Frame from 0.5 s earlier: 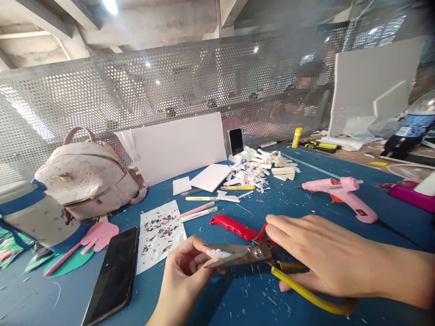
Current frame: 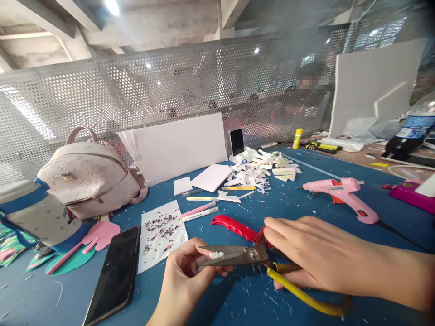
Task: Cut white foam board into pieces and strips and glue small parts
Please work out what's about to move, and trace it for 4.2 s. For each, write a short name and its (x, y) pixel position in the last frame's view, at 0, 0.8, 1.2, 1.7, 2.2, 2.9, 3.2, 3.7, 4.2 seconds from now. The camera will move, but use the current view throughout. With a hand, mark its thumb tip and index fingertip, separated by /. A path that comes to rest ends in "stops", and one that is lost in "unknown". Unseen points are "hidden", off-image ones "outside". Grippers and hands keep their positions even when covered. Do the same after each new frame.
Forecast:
scissors with red and yellow handles: (264, 256) (265, 259) (264, 257) (270, 235) (267, 229) (269, 238) stops
small white foam triangle: (215, 257) (216, 260) (225, 264) (220, 262) (219, 270) stops
left hand: (228, 260)/(217, 263) (229, 262)/(218, 265) (227, 261)/(217, 264) (222, 254)/(220, 259) (200, 230)/(203, 226) (212, 225)/(216, 228) (225, 232)/(234, 235) (230, 235)/(244, 239) (241, 241)/(242, 242)
right hand: (271, 280)/(277, 251) (270, 283)/(279, 254) (273, 277)/(282, 253) (277, 240)/(289, 226) (278, 232)/(284, 224) (275, 243)/(286, 229) (278, 248)/(284, 231) (282, 251)/(286, 233) (281, 250)/(285, 232)

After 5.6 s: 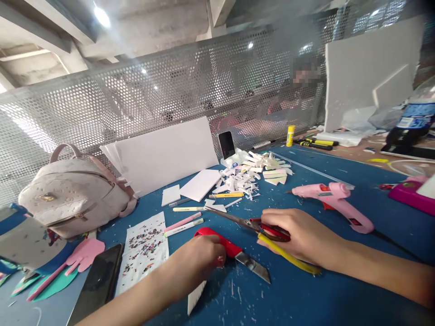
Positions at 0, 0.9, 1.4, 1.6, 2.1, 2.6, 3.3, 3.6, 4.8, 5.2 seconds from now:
scissors with red and yellow handles: (262, 231) (270, 223) (265, 222) (262, 227) (256, 230) stops
small white foam triangle: (195, 296) (195, 296) (195, 296) (195, 296) (193, 289) (188, 290) (176, 275) (176, 274) (195, 279) (193, 260)
red utility knife: (232, 251) (232, 251) (232, 251) (232, 251) (232, 251) (218, 236) (184, 197) (174, 186) (187, 184) (187, 184)
pink hot glue gun: (333, 197) (333, 197) (333, 197) (333, 197) (333, 197) (333, 197) (333, 197) (333, 197) (333, 197) (303, 204)
left hand: (224, 259)/(226, 270) (238, 169)/(238, 162) (204, 203)/(204, 208) (193, 269)/(195, 259) (186, 299)/(197, 284) (183, 304)/(191, 285) (176, 282)/(178, 267) (179, 285)/(175, 268) (188, 274)/(189, 270) (193, 263)/(191, 262)
right hand: (256, 238)/(273, 239) (261, 229)/(280, 234) (258, 230)/(270, 230) (262, 230)/(273, 230) (260, 237)/(259, 229) (218, 242)/(218, 240) unknown

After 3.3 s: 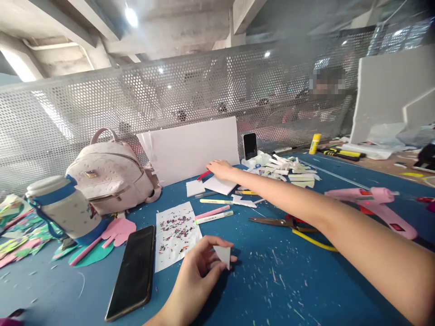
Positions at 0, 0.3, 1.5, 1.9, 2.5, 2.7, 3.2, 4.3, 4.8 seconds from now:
small white foam triangle: (224, 254) (223, 255) (243, 260) (240, 243) (227, 230) stops
red utility knife: (215, 188) (205, 178) (214, 178) stops
pink hot glue gun: (372, 201) (372, 201) (372, 201) (338, 206) (303, 212) (269, 230) (270, 238) (270, 241) (269, 241)
left hand: (231, 259)/(228, 247) (233, 262)/(223, 249) (239, 254)/(236, 252) (246, 244)/(238, 245) (233, 234)/(223, 242) (231, 234)/(221, 246) stops

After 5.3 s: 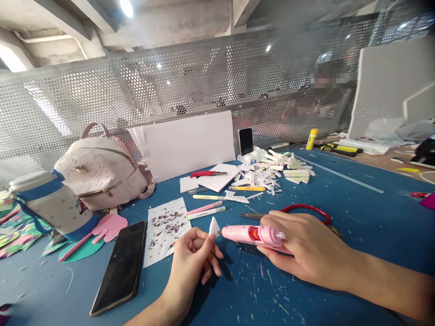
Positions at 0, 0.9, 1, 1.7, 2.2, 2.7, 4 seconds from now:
small white foam triangle: (214, 227) (215, 228) (215, 228) (213, 227) (219, 241) (223, 248) (223, 247)
pink hot glue gun: (261, 236) (260, 237) (261, 237) (266, 208) (266, 215) (262, 225) (263, 225)
left hand: (219, 231)/(210, 245) (221, 231)/(211, 244) (221, 231)/(210, 243) (216, 228)/(212, 237) (198, 257)/(216, 240) (200, 265)/(218, 249) (200, 265)/(214, 249)
right hand: (263, 242)/(272, 243) (261, 241)/(272, 244) (262, 242)/(272, 244) (268, 213)/(288, 228) (271, 222)/(288, 235) (267, 236)/(279, 245) (268, 237)/(284, 245)

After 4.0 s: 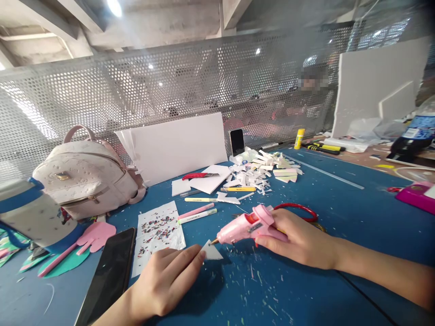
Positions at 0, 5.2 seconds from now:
small white foam triangle: (211, 252) (199, 266)
pink hot glue gun: (252, 226) (340, 190)
left hand: (188, 272)/(203, 254) (212, 180)/(212, 172)
right hand: (256, 238)/(271, 246) (318, 225)/(319, 226)

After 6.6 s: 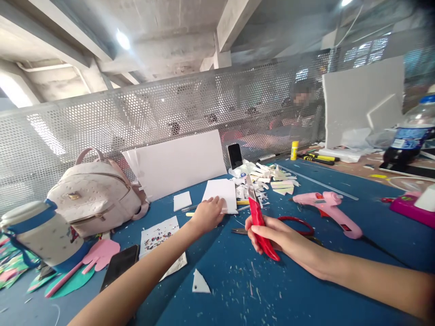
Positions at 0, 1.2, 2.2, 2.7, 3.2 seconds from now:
small white foam triangle: (199, 283) (199, 283) (199, 283) (181, 300) (175, 291)
red utility knife: (259, 222) (264, 223) (285, 226) (275, 241) hidden
white foam board sheet: (220, 195) (221, 191) (259, 271) (276, 297) (271, 302)
left hand: (226, 215)/(226, 205) (221, 206)/(220, 198) (196, 302)/(192, 252) (177, 305)/(190, 267) outside/(229, 298)
right hand: (250, 224)/(248, 230) (251, 230)/(249, 233) (273, 240)/(266, 231) (282, 259)/(275, 254) unknown

